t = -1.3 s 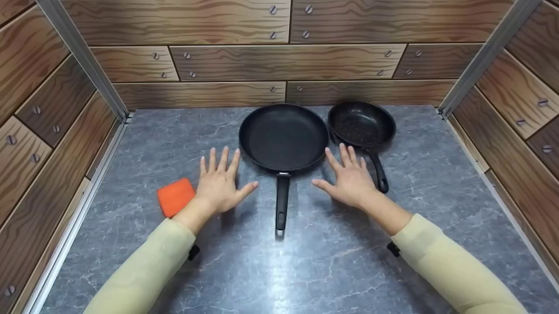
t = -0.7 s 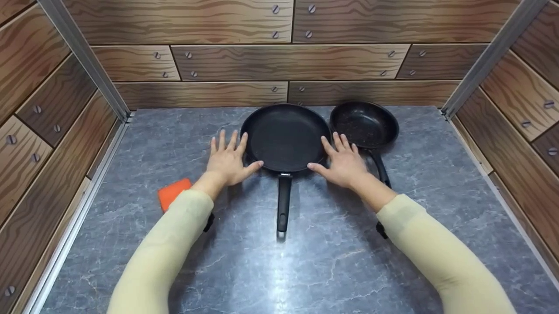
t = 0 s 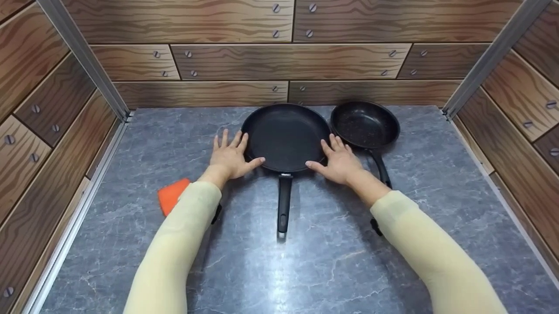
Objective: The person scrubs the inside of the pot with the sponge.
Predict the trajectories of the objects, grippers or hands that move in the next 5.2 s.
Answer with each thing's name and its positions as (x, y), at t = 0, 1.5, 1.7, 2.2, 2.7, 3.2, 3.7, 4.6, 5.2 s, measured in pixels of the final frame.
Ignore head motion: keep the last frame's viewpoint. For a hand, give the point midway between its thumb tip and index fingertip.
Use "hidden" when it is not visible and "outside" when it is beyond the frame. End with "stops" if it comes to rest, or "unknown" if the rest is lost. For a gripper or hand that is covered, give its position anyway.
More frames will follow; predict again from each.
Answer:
large black frying pan: (286, 140) (289, 150) (290, 153) (292, 158) (293, 162) (294, 163) (296, 164) (300, 167) (301, 167)
right hand: (323, 156) (330, 166) (331, 168) unknown

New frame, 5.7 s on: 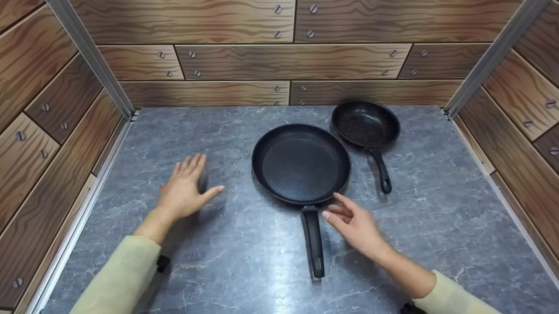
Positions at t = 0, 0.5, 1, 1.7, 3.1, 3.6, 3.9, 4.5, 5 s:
orange square sponge: (182, 195) (182, 195) (183, 194) (183, 194) (215, 175) (255, 169) (268, 170) (279, 180) (285, 187)
left hand: (224, 175) (199, 186) (196, 196) (197, 198) (227, 179) (266, 173) (279, 175) (287, 185) (292, 192)
right hand: (336, 207) (333, 213) (330, 217) (322, 220) stops

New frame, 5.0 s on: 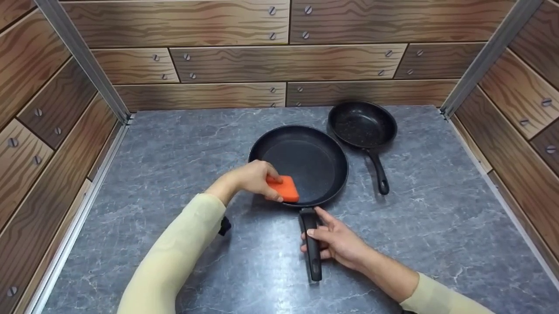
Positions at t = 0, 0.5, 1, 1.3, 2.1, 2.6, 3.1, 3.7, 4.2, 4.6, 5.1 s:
orange square sponge: (282, 189) (289, 193) (298, 194) (306, 195) (320, 192) (330, 183) (335, 174) (333, 162) (331, 161) (328, 156) (324, 150)
left hand: (289, 194) (296, 197) (304, 199) (313, 199) (327, 196) (337, 188) (342, 178) (340, 170) (340, 170) (337, 166) (331, 159)

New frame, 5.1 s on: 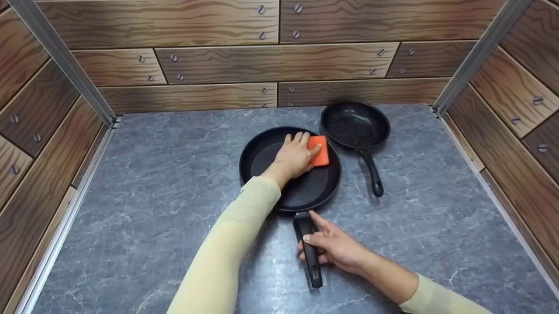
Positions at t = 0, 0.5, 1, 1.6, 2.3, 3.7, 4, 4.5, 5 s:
orange square sponge: (317, 151) (306, 144) (289, 139) (279, 138) (268, 140) (256, 152) (254, 157) (253, 165) (254, 172)
left hand: (325, 161) (316, 153) (299, 146) (288, 144) (276, 146) (260, 164) (258, 169) (257, 176) (257, 181)

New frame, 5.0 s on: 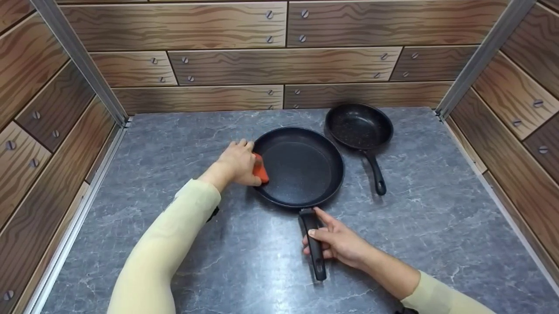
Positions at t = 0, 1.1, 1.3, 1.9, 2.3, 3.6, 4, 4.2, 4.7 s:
orange square sponge: (260, 170) (263, 183) (265, 185) (273, 190) (277, 192) (298, 199) (303, 199) (307, 199) (313, 198)
left hand: (263, 179) (271, 189) (273, 189) (278, 194) (282, 196) (304, 201) (309, 201) (313, 201) (318, 199)

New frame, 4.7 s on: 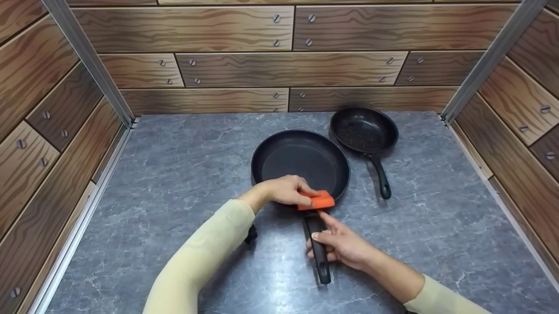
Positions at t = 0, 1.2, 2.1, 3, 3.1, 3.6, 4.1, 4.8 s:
orange square sponge: (317, 201) (332, 186) (331, 175) (326, 166) (324, 164) (315, 158) (308, 155) (298, 152)
left hand: (323, 202) (338, 192) (338, 183) (335, 176) (333, 174) (325, 167) (318, 164) (307, 163)

